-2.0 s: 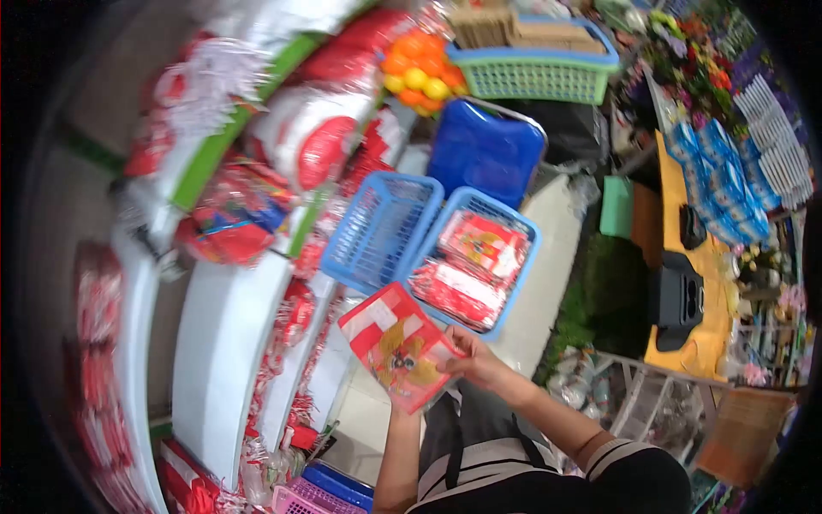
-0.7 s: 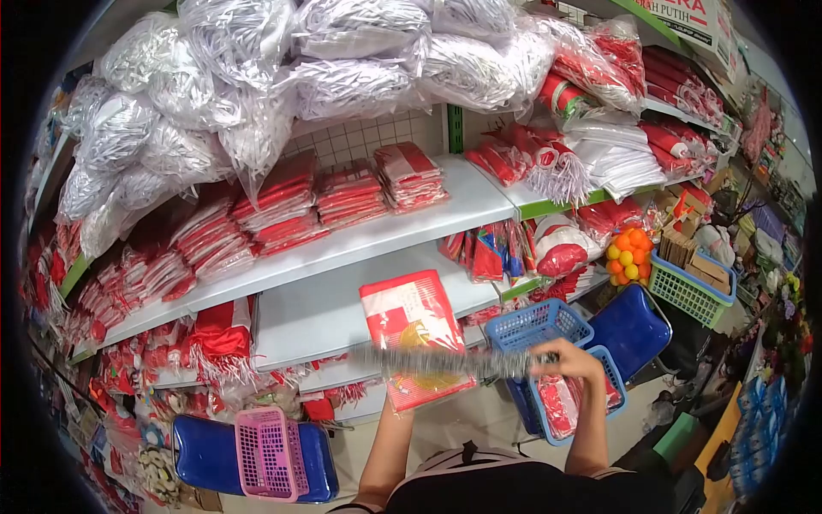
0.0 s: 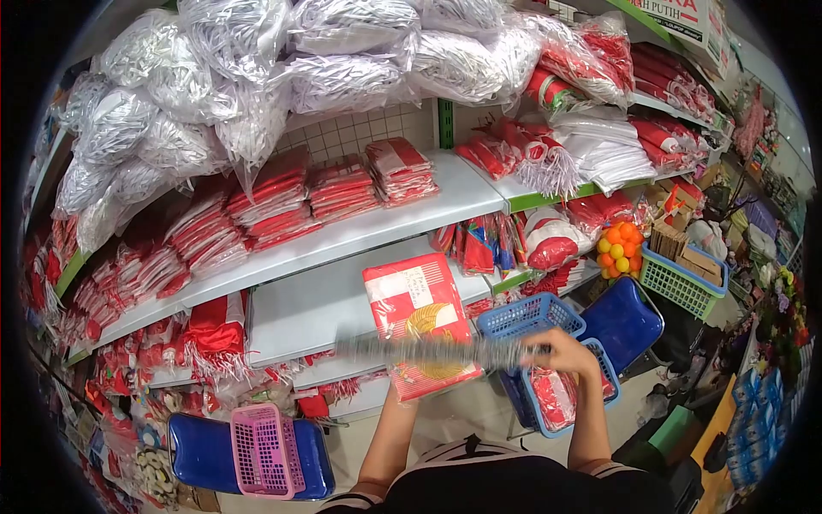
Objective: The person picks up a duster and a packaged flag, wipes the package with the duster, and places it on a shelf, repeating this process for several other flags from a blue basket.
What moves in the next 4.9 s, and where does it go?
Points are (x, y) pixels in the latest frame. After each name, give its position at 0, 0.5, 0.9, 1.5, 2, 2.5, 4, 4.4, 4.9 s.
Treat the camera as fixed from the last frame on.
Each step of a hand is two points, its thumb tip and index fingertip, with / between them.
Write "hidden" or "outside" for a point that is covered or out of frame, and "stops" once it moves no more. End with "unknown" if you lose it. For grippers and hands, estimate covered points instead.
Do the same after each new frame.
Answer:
grey fluffy duster: (450, 352) (454, 387) (457, 356) (442, 283) (531, 261) (458, 382) (451, 353) (492, 171) (464, 178)
packaged red-and-white flag with gold eagle: hidden hidden hidden (454, 354) (456, 344) (427, 320) hidden hidden (364, 265)
right hand: (521, 364)/(521, 351) (532, 367)/(532, 358) (532, 364)/(530, 355) (453, 361)/(461, 348) (475, 354)/(485, 318) (521, 393)/(530, 376) (525, 350)/(527, 331) (502, 197)/(515, 184) (411, 305)/(397, 283)

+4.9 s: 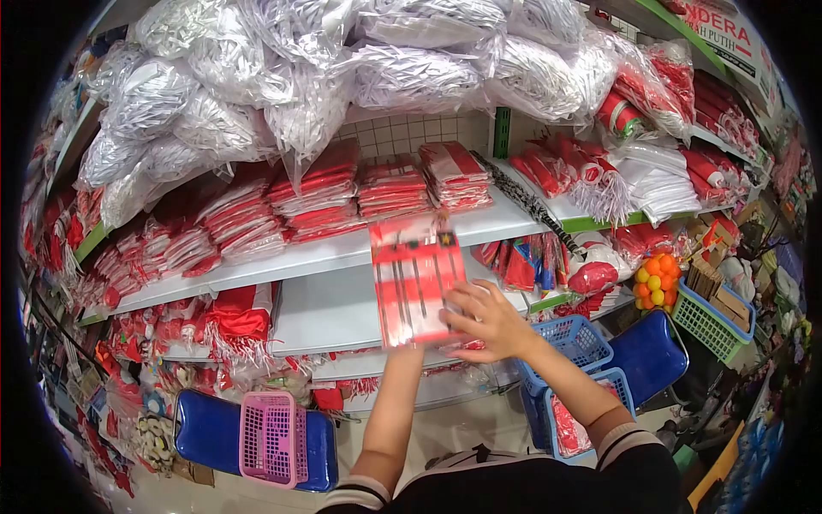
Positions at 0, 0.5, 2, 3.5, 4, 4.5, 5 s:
grey fluffy duster: (527, 202) (527, 202) (527, 202) (527, 202) (554, 219) (485, 399) (490, 359)
packaged red-and-white flag with gold eagle: (420, 281) (391, 183) hidden (391, 170) stops
packaged red flag with gold emblem and white patch: hidden hidden (612, 405) (432, 357) (439, 351) (467, 340) (463, 360)
right hand: (460, 326)/(450, 303) (413, 193)/(405, 182) (615, 422)/(621, 430) (547, 213)/(558, 206) (575, 280)/(580, 267) (561, 383)/(562, 374) (558, 378)/(565, 372)

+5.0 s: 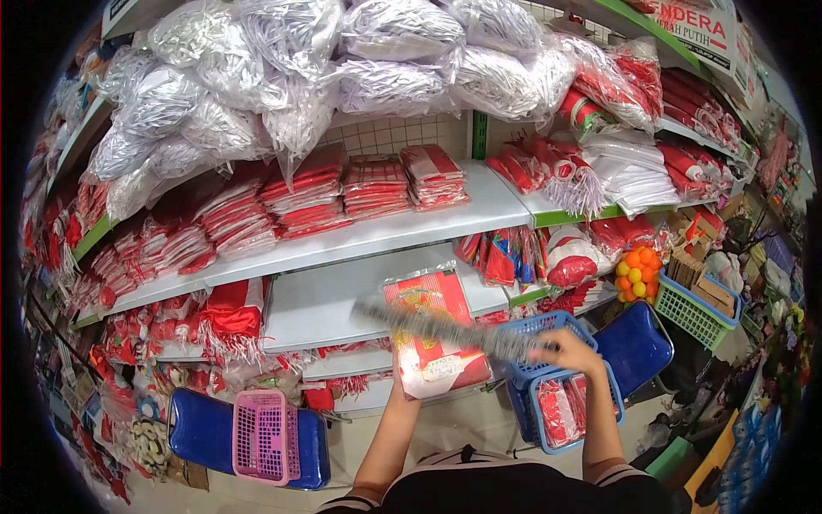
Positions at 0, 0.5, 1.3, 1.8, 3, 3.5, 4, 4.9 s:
grey fluffy duster: (462, 334) (464, 317) (445, 271) (513, 256) (471, 344) (490, 304) (532, 203) (507, 200)
packaged red flag with gold emblem and white patch: (435, 332) (433, 332) (447, 341) (447, 339) (439, 340) (444, 343) (429, 341) (408, 261)
left hand: (398, 329)/(426, 315) (398, 326)/(430, 316) (426, 333)/(459, 326) (438, 354)/(449, 337) (436, 346)/(471, 342) (438, 343)/(474, 341) (427, 341)/(467, 339) (401, 258)/(432, 244)
right hand: (531, 355)/(539, 351) (532, 356)/(534, 351) (479, 349)/(489, 337) (478, 353)/(484, 329) (539, 372)/(543, 356) (542, 357)/(546, 343) (548, 235)/(560, 220) (455, 282)/(475, 257)

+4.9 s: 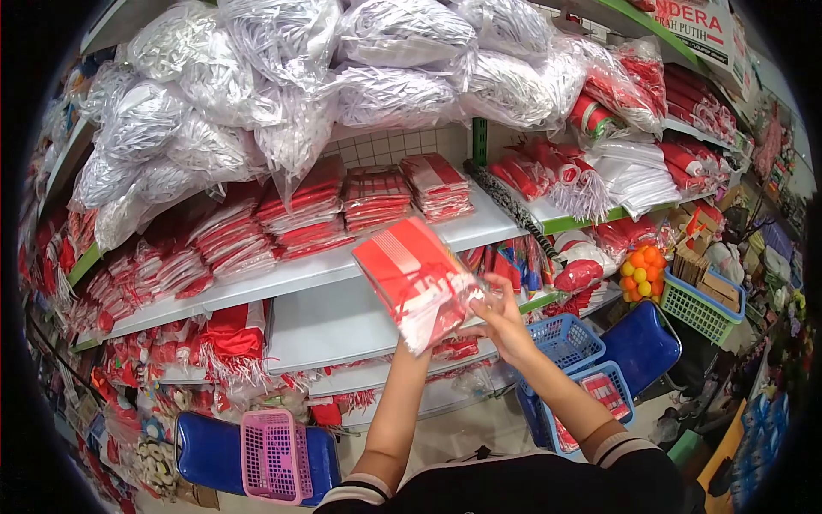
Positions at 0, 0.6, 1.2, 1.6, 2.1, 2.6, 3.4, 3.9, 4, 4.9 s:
packaged red flag with gold emblem and white patch: (419, 283) (386, 185) (377, 187) (373, 186) (375, 187) (373, 181) (375, 182) (380, 191) stops
left hand: (412, 280)/(444, 263) (388, 208)/(382, 201) (373, 205)/(370, 193) (366, 209)/(362, 194) (362, 209)/(352, 193) (380, 203)/(371, 193) (376, 211)/(372, 205) (433, 274)/(432, 270) (482, 317)/(483, 314) (596, 404)/(598, 400)
right hand: (472, 304)/(489, 275) (413, 149)/(421, 131) (389, 196)/(394, 191) (385, 187)/(388, 186) (379, 195)/(385, 192) (382, 177)/(386, 181) (383, 199)/(385, 198) (475, 259)/(475, 242) (522, 309)/(523, 295) (611, 415)/(613, 424)

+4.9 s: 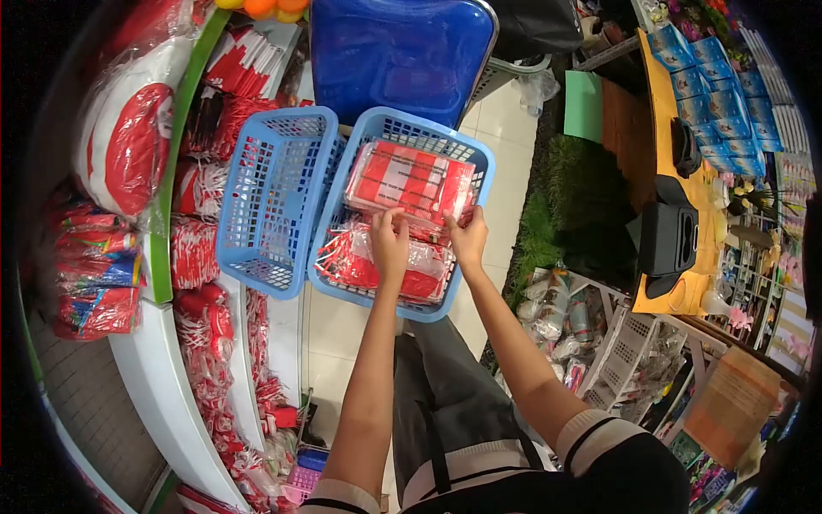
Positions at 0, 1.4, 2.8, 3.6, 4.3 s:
packaged red flag with gold eagle and white label: (410, 185) outside hidden hidden hidden
left hand: (402, 221)/(399, 211) outside/(254, 508) outside outside outside

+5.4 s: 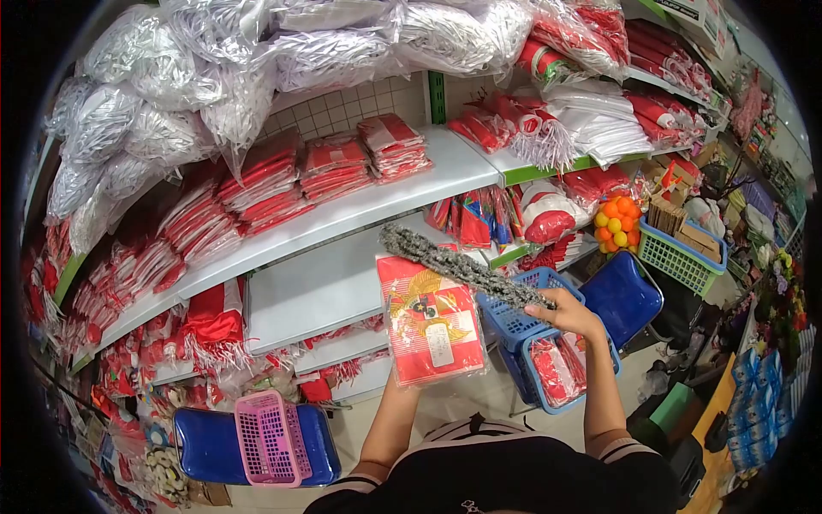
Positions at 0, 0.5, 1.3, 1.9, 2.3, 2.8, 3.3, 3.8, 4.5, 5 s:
grey fluffy duster: (470, 272) (464, 343) (469, 312) (470, 143) (472, 163) (472, 163) (472, 163) (472, 163) (472, 163) hidden
packaged red flag with gold eagle and white label: (432, 317) (425, 309) (429, 309) (425, 322) (371, 245) (338, 143) (327, 146) (326, 148) hidden hidden
left hand: (401, 303)/(433, 294) (397, 303)/(430, 293) (396, 297)/(432, 285) (384, 313)/(422, 298) (347, 234)/(377, 220) (334, 144)/(328, 129) (344, 165)/(335, 156) (347, 171)/(337, 152) (538, 369)/(540, 369) (558, 367)/(560, 365)
right hand: (525, 325)/(530, 321) (534, 334)/(534, 328) (536, 321)/(538, 318) (487, 165)/(495, 149) (411, 230)/(416, 214) (353, 144)/(357, 135) (338, 149)/(352, 143) (359, 155)/(363, 142) (569, 368)/(570, 364) (568, 378)/(576, 374)

